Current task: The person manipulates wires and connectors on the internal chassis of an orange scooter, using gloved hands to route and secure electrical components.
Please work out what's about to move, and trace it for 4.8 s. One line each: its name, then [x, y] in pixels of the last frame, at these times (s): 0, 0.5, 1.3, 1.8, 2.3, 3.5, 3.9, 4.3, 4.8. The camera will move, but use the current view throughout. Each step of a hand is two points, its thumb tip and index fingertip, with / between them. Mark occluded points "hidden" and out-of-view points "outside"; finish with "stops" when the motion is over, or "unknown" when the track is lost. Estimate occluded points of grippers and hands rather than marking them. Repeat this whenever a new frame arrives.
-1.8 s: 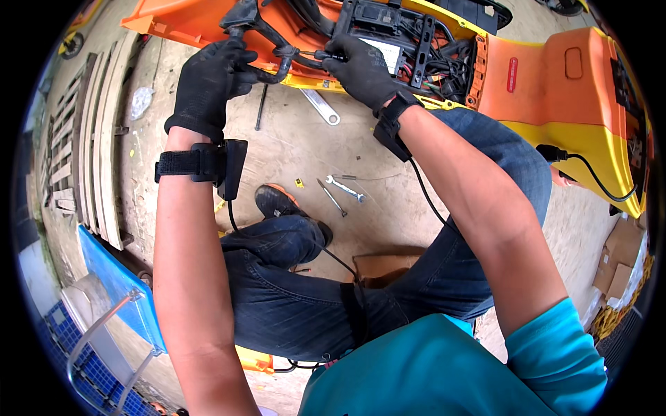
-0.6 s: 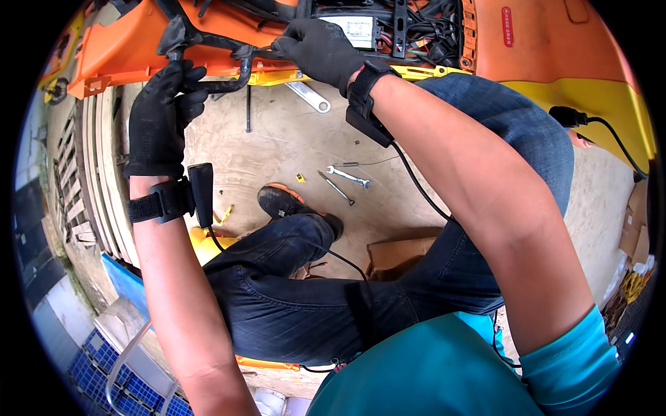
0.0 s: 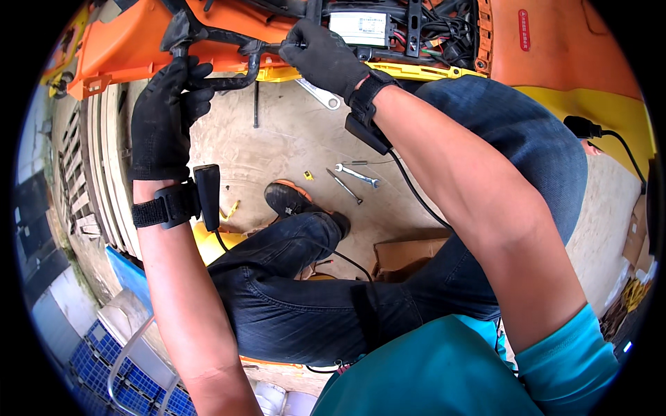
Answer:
black scooter handlebar with brake lever: [182, 37] [181, 37] [184, 36] [185, 36] [185, 36] [186, 35] [186, 37] [194, 26] [192, 30]
left hand: [179, 67]/[194, 60] [180, 66]/[197, 60] [185, 65]/[202, 58] [185, 64]/[202, 58] [186, 64]/[204, 58] [192, 57]/[206, 57] [194, 60]/[207, 53] [211, 66]/[210, 52] [194, 46]/[213, 54]

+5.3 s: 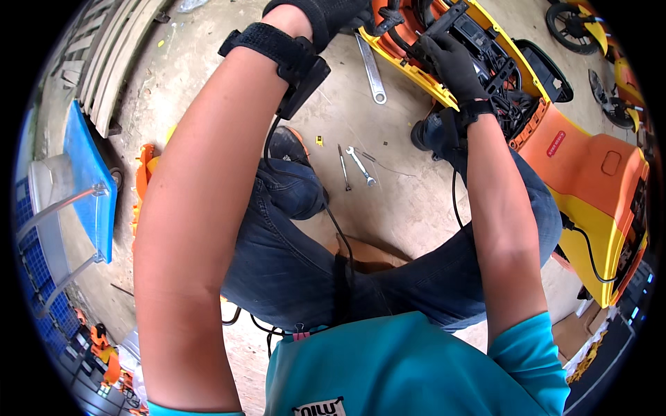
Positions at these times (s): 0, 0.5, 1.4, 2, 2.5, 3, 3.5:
left hand: outside outside outside outside/[374, 2] outside/[379, 6] outside outside
right hand: [423, 39]/[421, 38] [390, 121]/[391, 128] [381, 157]/[384, 161] [379, 157]/[381, 161] [378, 156]/[380, 160] [377, 156]/[380, 159] [382, 153]/[384, 158]

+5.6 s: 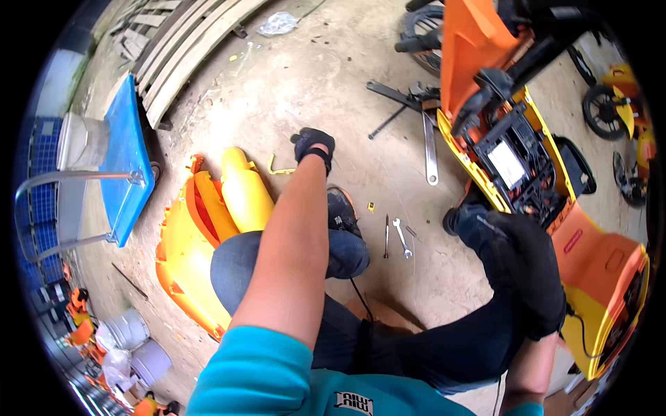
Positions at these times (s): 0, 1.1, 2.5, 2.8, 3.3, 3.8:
black scooter handlebar with brake lever: [493, 83] [493, 83] [506, 88] stops
small metal screwdriver tool: hidden hidden [526, 147] [500, 156] [506, 164] [503, 162]
left hand: [323, 144]/[309, 135] [352, 145]/[348, 146] [503, 135]/[503, 136] [487, 119]/[491, 120] [496, 127]/[497, 134] [495, 134]/[497, 139]
right hand: [502, 242]/[498, 220] [497, 248]/[500, 217] [541, 178]/[529, 154] [516, 181]/[512, 160] [519, 192]/[517, 170] [519, 188]/[516, 167]

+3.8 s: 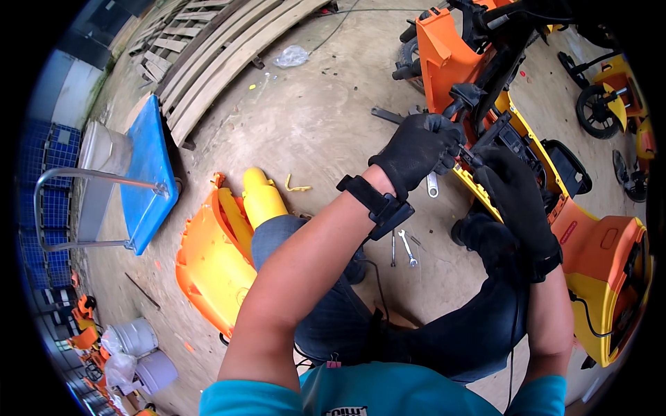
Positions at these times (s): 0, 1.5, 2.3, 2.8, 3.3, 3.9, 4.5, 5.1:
black scooter handlebar with brake lever: [465, 96] [466, 97] [477, 95] [484, 101] [466, 96] stops
small metal screwdriver tool: [468, 155] hidden hidden hidden [471, 154] [471, 163] [464, 159] [461, 169]
left hand: [457, 133]/[462, 138] [480, 127]/[475, 114] [496, 118]/[471, 95] [502, 122]/[492, 110] [464, 132]/[465, 145] [457, 143]/[461, 152] [447, 133]/[458, 143] [456, 146]/[457, 158]
right hand: [485, 173]/[482, 158] [498, 197]/[498, 168] [505, 161]/[501, 147] [504, 179]/[499, 156] [483, 172]/[479, 157] [485, 178]/[481, 165] [479, 177]/[477, 166] [476, 183]/[472, 176]

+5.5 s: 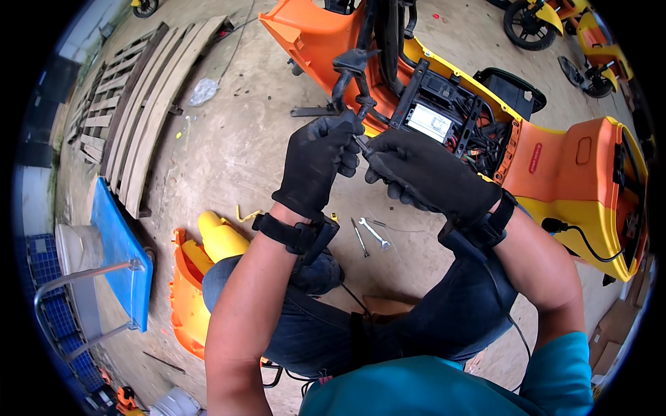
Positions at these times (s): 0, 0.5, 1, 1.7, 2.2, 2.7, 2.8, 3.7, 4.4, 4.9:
small metal screwdriver tool: [362, 147] [352, 133] [346, 140] [350, 112] hidden hidden hidden hidden hidden hidden
left hand: [347, 119]/[360, 131] [341, 109]/[358, 115] [339, 118]/[346, 119] [352, 85]/[353, 96] [348, 80]/[343, 91] [349, 79]/[346, 89] [348, 79]/[344, 90] [332, 104]/[343, 131] [345, 112]/[331, 123] [333, 110]/[351, 128]
right hand: [380, 159]/[372, 163] [356, 154]/[356, 158] [343, 160]/[351, 173] [346, 129]/[348, 136] [346, 119]/[350, 133] [341, 119]/[345, 128] [340, 118]/[345, 129] [332, 111]/[333, 113] [337, 108]/[340, 113] [348, 111]/[333, 99]

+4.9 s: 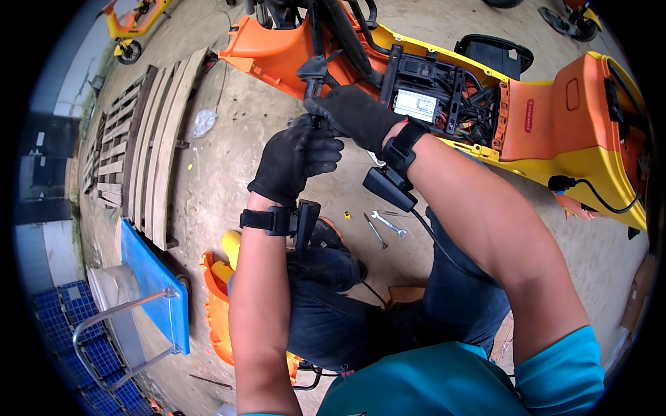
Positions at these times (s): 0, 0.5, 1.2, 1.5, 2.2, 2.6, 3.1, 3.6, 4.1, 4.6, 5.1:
left hand: [307, 118]/[329, 131] [309, 116]/[324, 128] [306, 115]/[325, 123] [309, 115]/[323, 123] [316, 119]/[334, 125] [321, 119]/[315, 128] [318, 120]/[329, 124] [315, 121]/[322, 126] [322, 122]/[327, 129] [324, 122]/[316, 129] [324, 124]/[316, 125]

